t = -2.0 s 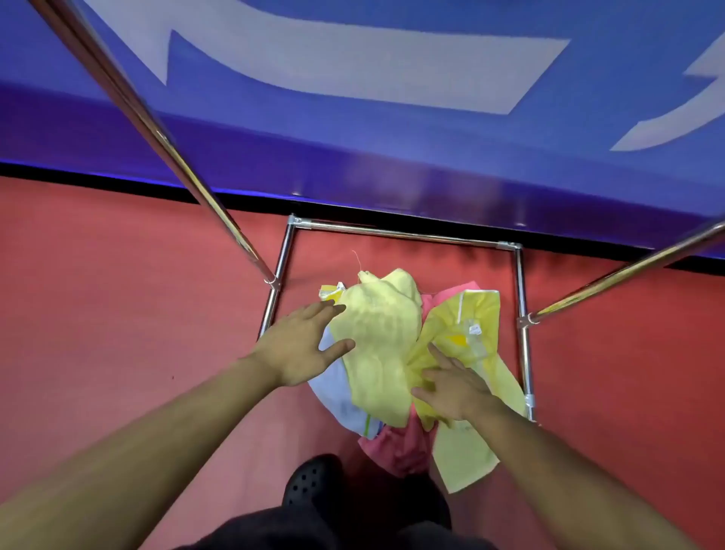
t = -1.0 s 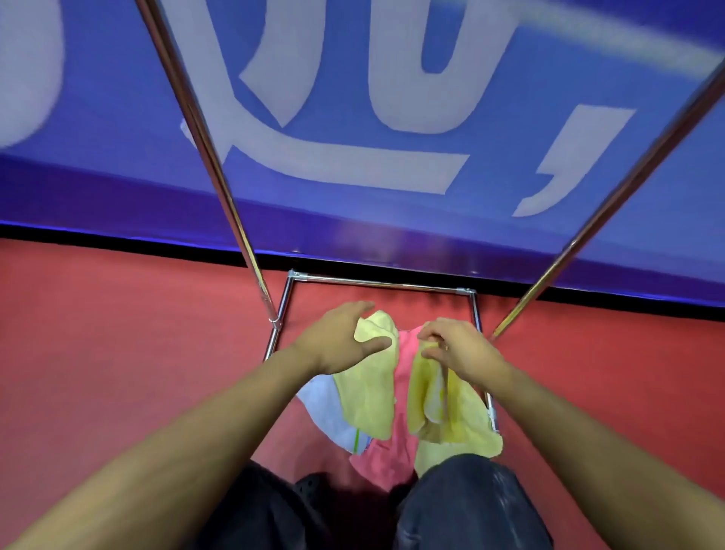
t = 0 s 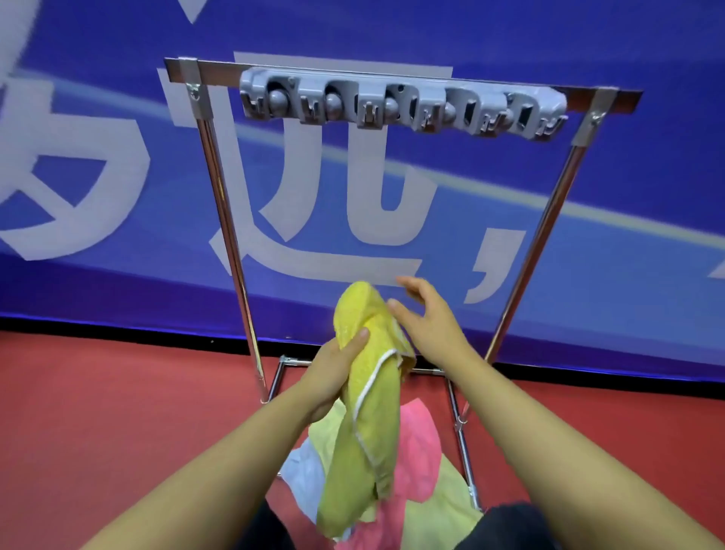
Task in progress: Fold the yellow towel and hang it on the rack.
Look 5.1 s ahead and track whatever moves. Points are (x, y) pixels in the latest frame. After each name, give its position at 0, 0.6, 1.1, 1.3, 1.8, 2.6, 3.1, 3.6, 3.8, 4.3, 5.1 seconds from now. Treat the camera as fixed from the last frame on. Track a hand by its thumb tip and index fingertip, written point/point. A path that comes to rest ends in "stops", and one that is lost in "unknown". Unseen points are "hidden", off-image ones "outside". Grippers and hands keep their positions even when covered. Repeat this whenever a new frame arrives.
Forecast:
yellow towel with patterned border: (367, 397) (363, 375) (360, 398) (368, 390) (374, 401) (377, 390) (378, 390) (378, 370) (380, 380) (377, 399) (379, 378)
left hand: (367, 331)/(377, 339) (342, 339)/(338, 339) (336, 331)/(345, 339) (335, 342)/(346, 349) (346, 346)/(356, 353) (317, 355)/(311, 370) (310, 350)/(311, 340) (302, 333)/(305, 326) (311, 346)/(309, 334) (310, 357)/(307, 349) (299, 330)/(298, 334)
right hand: (388, 304)/(392, 289) (389, 350)/(395, 373) (420, 334)/(411, 329) (426, 331)/(418, 325) (442, 334)/(432, 328) (441, 340)/(440, 334) (456, 343)/(452, 343) (457, 345)/(455, 338) (452, 350)/(456, 340) (454, 370)/(455, 364) (465, 346)/(474, 352)

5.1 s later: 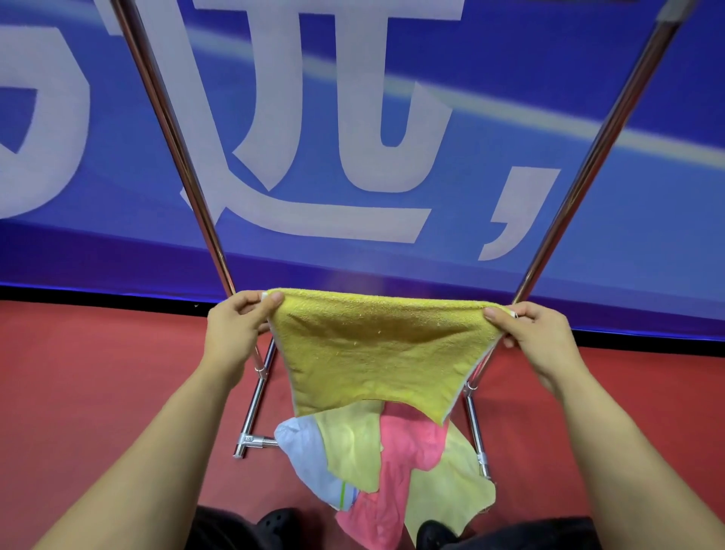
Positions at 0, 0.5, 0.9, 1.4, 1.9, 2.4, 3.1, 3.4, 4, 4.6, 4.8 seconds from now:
yellow towel with patterned border: (378, 350) (378, 351) (383, 353) (387, 350) (382, 364) (387, 357) (388, 349) (387, 350) (382, 342) (398, 345) (402, 350)
left hand: (279, 296)/(278, 300) (273, 293)/(274, 299) (308, 289)/(309, 295) (376, 294)/(378, 295) (379, 294)/(380, 293) (375, 314)/(389, 295) (365, 343)/(359, 324) (360, 344)/(346, 341) (350, 302)/(343, 309) (360, 326)/(369, 302) (372, 344)/(400, 311)
right hand: (485, 312)/(496, 318) (492, 303)/(488, 305) (463, 289)/(465, 294) (397, 292)/(395, 297) (386, 291)/(382, 293) (397, 289)/(396, 291) (413, 289)/(410, 291) (425, 286)/(419, 289) (435, 286)/(431, 289) (445, 290)/(440, 293) (445, 293)/(440, 296)

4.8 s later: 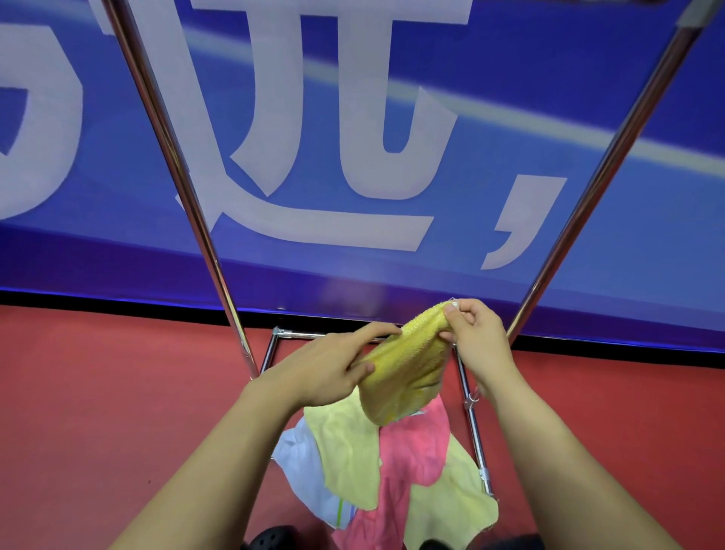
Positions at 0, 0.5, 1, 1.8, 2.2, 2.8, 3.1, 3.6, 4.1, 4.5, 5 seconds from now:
yellow towel with patterned border: (404, 366) (413, 379) (379, 379) (380, 390) (383, 378) (365, 371) (375, 369) (365, 353) (368, 345) (364, 327) (382, 340)
left hand: (374, 360)/(403, 326) (372, 377)/(396, 336) (362, 355)/(361, 321) (361, 365)/(349, 316) (360, 338)/(350, 319) (386, 326)/(374, 297) (383, 309)/(385, 294) (379, 307)/(381, 294) (375, 283)/(374, 279) (368, 245)/(367, 251) (392, 269)/(390, 278)
right hand: (449, 306)/(445, 309) (436, 309)/(431, 315) (397, 325)/(396, 327) (364, 354)/(368, 342) (379, 331)/(382, 325) (391, 306)/(391, 299) (394, 304)/(397, 284) (360, 335)/(372, 301) (353, 381)/(360, 367) (361, 420)/(358, 399) (364, 374)/(368, 357)

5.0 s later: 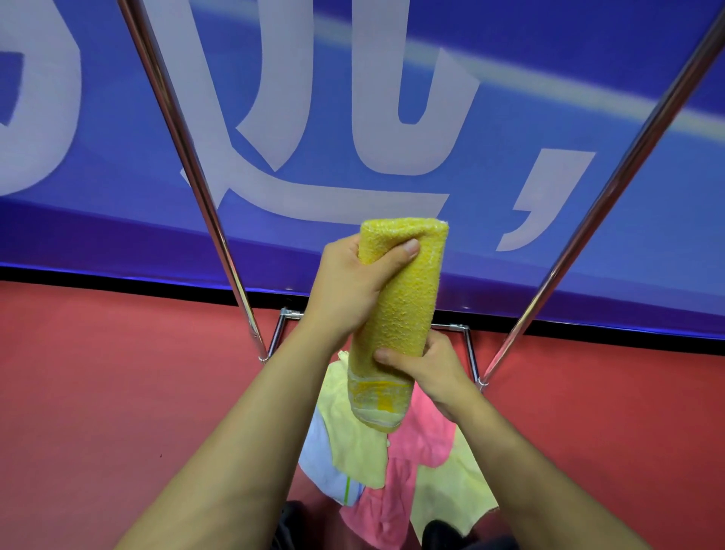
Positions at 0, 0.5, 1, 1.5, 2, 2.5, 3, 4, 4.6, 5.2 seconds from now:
yellow towel with patterned border: (397, 321) (381, 355) (403, 380) (419, 355) (404, 352) (375, 338) (387, 369) (383, 302) (362, 245) outside
left hand: (410, 245)/(407, 254) (345, 262)/(345, 266) (378, 268)/(396, 275) (401, 285)/(424, 299) (420, 319)/(417, 305) (388, 306)/(385, 302) (410, 350)/(412, 325) (400, 346)/(398, 292) (327, 226)/(346, 233) outside
right hand: (376, 356)/(380, 338) (377, 360)/(393, 279) (405, 315)/(391, 286) (432, 285)/(427, 244) (414, 286)/(419, 251) (412, 275)/(435, 258) (395, 299)/(398, 300) (381, 290)/(375, 291) (372, 229)/(365, 249) outside

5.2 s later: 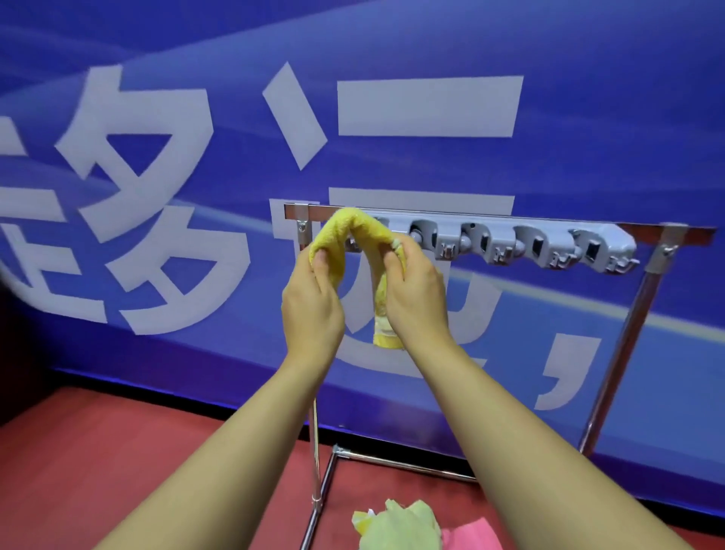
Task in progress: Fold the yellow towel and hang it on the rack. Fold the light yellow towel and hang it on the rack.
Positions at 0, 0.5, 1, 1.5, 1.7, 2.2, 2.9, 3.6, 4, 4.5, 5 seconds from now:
yellow towel with patterned border: (358, 240) (352, 253) (348, 283) (339, 288) stops
light yellow towel: (400, 528) (400, 528) (400, 528) (400, 528) (400, 528) (400, 528) (429, 489) (485, 483) (507, 544) (462, 517) (465, 537)
left hand: (316, 252)/(329, 250) (312, 263)/(325, 262) (329, 299)/(354, 290) (394, 448)/(387, 430) (404, 499)/(397, 482) outside (394, 548)/outside (451, 456)/(475, 473) (493, 508)/(495, 494) (432, 441)/(449, 460) (428, 454)/(440, 471)
right hand: (393, 252)/(383, 239) (378, 271)/(368, 257) (354, 305)/(366, 271) (414, 460)/(418, 432) (429, 522)/(431, 495) outside outside (470, 426)/(469, 408) (472, 405)/(478, 381) (458, 483)/(464, 462) (497, 462)/(487, 447)

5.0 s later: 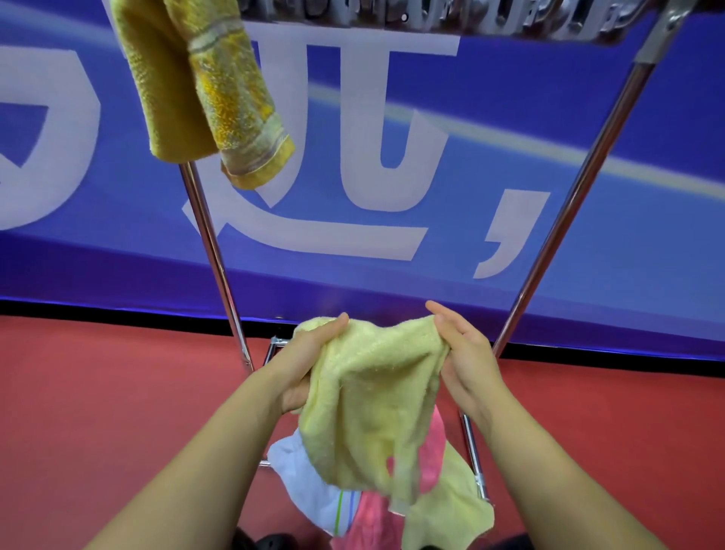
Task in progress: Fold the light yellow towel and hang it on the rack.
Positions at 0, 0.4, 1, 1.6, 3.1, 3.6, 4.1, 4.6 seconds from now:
light yellow towel: (372, 397) (390, 404) (377, 385) (387, 383) (375, 426) (376, 398) (373, 375) (374, 382)
left hand: (352, 319)/(368, 336) (323, 356)/(336, 359) (304, 338)/(303, 321) (277, 314)/(285, 312) (290, 381)/(275, 383) (279, 330)/(275, 343) (263, 311)/(272, 315) (262, 309)/(267, 320)
right hand: (433, 320)/(423, 306) (453, 322)/(455, 312) (467, 323)/(468, 315) (473, 330)/(480, 332) (457, 395)/(471, 402) (467, 340)/(481, 357) (485, 323)/(481, 326) (480, 317)/(478, 326)

